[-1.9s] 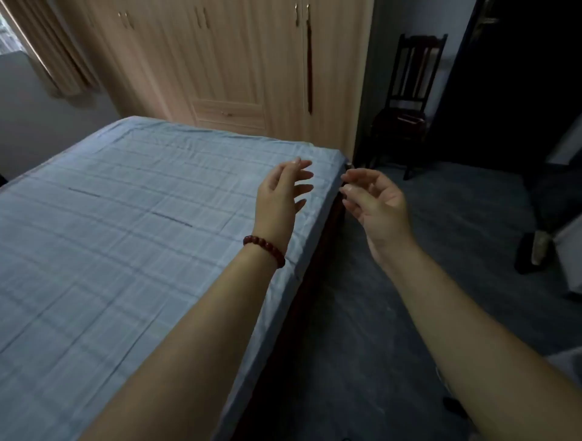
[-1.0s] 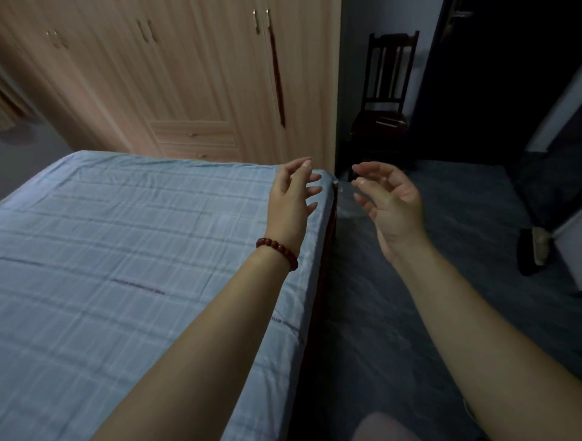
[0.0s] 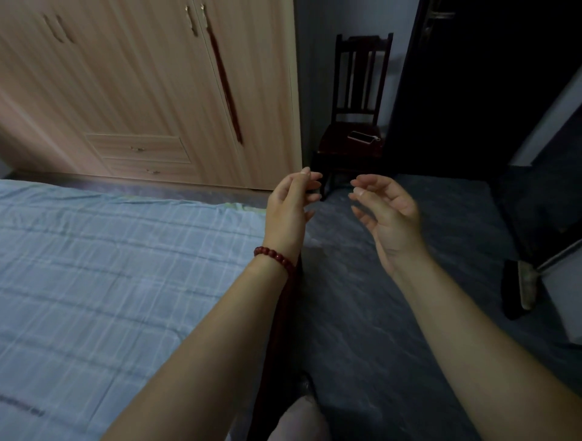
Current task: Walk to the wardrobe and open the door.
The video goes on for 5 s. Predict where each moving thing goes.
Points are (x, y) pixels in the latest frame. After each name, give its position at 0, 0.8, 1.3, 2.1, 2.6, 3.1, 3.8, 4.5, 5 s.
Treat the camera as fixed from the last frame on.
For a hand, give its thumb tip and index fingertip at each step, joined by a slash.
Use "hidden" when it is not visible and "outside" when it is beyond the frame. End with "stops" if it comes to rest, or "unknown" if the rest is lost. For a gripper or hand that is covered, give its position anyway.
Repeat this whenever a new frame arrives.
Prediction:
left hand: (308, 169)/(325, 176) (307, 63)/(318, 65) (311, 32)/(320, 33) (251, 12)/(259, 12) (212, 15)/(219, 13) (177, 21)/(183, 17) (87, 37)/(94, 38) (13, 40)/(21, 42) outside
right hand: (353, 190)/(358, 179) (336, 78)/(337, 69) (334, 39)/(335, 30) (268, 21)/(268, 13) (230, 17)/(228, 13) (192, 19)/(189, 14) (103, 36)/(100, 30) (30, 44)/(26, 40) outside

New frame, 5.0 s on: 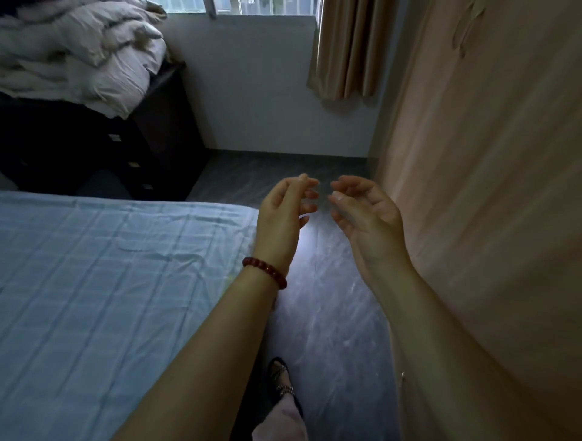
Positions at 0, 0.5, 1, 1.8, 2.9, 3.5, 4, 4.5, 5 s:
left hand: (306, 174)/(322, 184) (279, 85)/(289, 91) (303, 33)/(309, 40) (299, 10)/(299, 10) outside outside outside outside outside
right hand: (334, 196)/(339, 182) (294, 99)/(297, 85) (319, 42)/(322, 31) (308, 12)/(309, 6) outside outside outside outside outside

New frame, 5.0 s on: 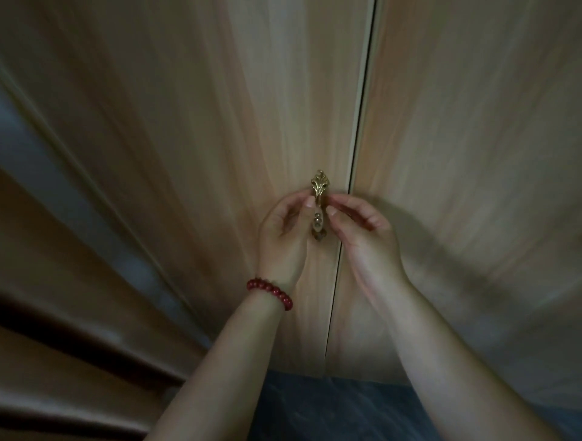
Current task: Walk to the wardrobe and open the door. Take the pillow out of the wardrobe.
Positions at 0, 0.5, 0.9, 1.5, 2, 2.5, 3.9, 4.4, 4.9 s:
light wooden wardrobe door with a brass handle: (227, 155) (227, 155) (227, 155) (227, 155) (227, 155) (227, 155) (153, 230) (91, 307) outside
left hand: (311, 199)/(317, 191) (313, 211)/(315, 201) (311, 207)/(311, 204) (308, 228)/(311, 231) (288, 273)/(288, 267) (263, 311)/(262, 300) outside/(209, 423) outside outside
right hand: (326, 212)/(328, 196) (319, 211)/(318, 198) (319, 214)/(315, 206) (318, 243)/(316, 233) (293, 285)/(341, 253) (275, 326)/(316, 283) outside/(229, 369) outside outside

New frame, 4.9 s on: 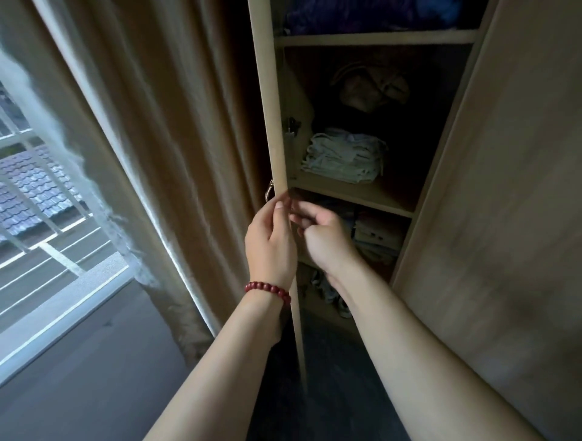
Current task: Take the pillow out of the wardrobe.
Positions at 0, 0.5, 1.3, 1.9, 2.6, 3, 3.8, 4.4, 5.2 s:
light wooden wardrobe door with a brass handle: (276, 150) (263, 153) outside stops
left hand: (278, 204)/(287, 190) (241, 209)/(244, 193) (221, 204)/(221, 186) (309, 170)/(310, 163) (386, 80)/(388, 76) (373, 31)/(377, 28) outside outside outside
right hand: (298, 224)/(288, 199) (258, 225)/(251, 198) (232, 208)/(230, 182) (312, 178)/(309, 150) (387, 94)/(389, 72) (384, 46)/(384, 26) outside outside outside

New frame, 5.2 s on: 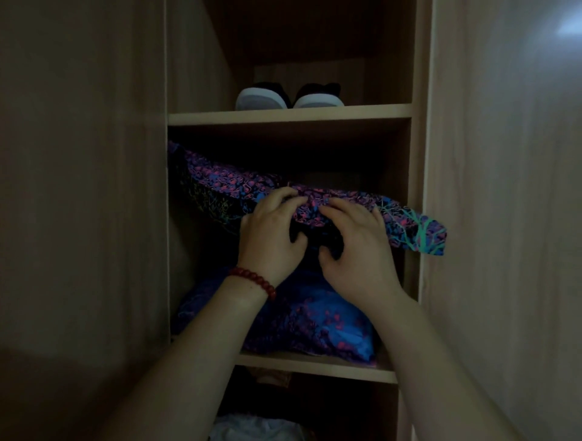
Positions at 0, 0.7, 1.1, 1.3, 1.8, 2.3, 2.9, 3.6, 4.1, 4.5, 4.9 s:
blue and pink tree-patterned pillow: (291, 255) (293, 259) (290, 265) (289, 270) (292, 268) (289, 271) (301, 296) outside outside hidden hidden
left hand: (302, 228)/(306, 193) (284, 258)/(294, 245) (286, 310)/(311, 289) (289, 346)/(318, 304) (251, 335)/(280, 301) (258, 382)/(286, 346) outside/(340, 374) unknown
right hand: (321, 248)/(320, 204) (313, 274)/(312, 244) (333, 314)/(324, 296) (342, 332)/(330, 313) (325, 362)/(330, 312) (327, 384)/(312, 324) outside/(395, 429) unknown

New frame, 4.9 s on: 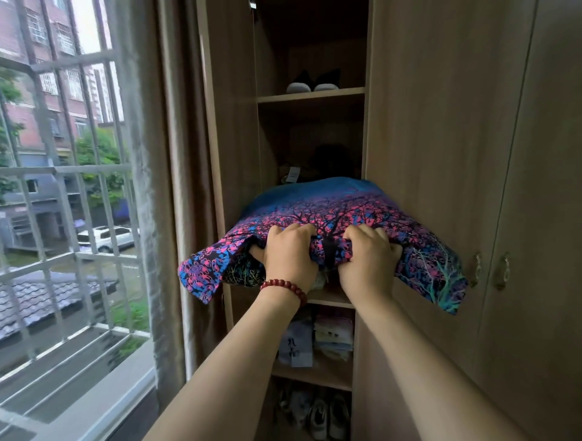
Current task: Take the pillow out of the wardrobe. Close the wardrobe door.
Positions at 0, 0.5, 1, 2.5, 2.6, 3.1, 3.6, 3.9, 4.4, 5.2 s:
light wooden wardrobe door with a brass handle: (235, 168) (235, 168) (235, 168) (235, 168) (235, 168) (235, 168) (235, 168) (235, 200) (233, 198) (251, 201)
blue and pink tree-patterned pillow: (326, 220) (312, 243) (297, 319) (333, 399) (338, 388) (333, 339) (304, 322) (280, 320) (256, 316) (252, 324)
left hand: (304, 252)/(313, 245) (289, 272)/(291, 267) (271, 301)/(277, 301) (320, 301)/(331, 295) (321, 298)/(337, 288) (316, 268)/(317, 261) (298, 250)/(293, 238) (277, 250)/(241, 230) (261, 247)/(230, 229) (262, 251)/(250, 233)
right hand: (354, 261)/(345, 243) (346, 281)/(332, 261) (330, 309)/(316, 290) (337, 305)/(329, 297) (336, 301)/(331, 294) (325, 273)/(318, 268) (307, 253)/(303, 250) (285, 251)/(282, 247) (272, 249)/(268, 245) (272, 255)/(269, 249)

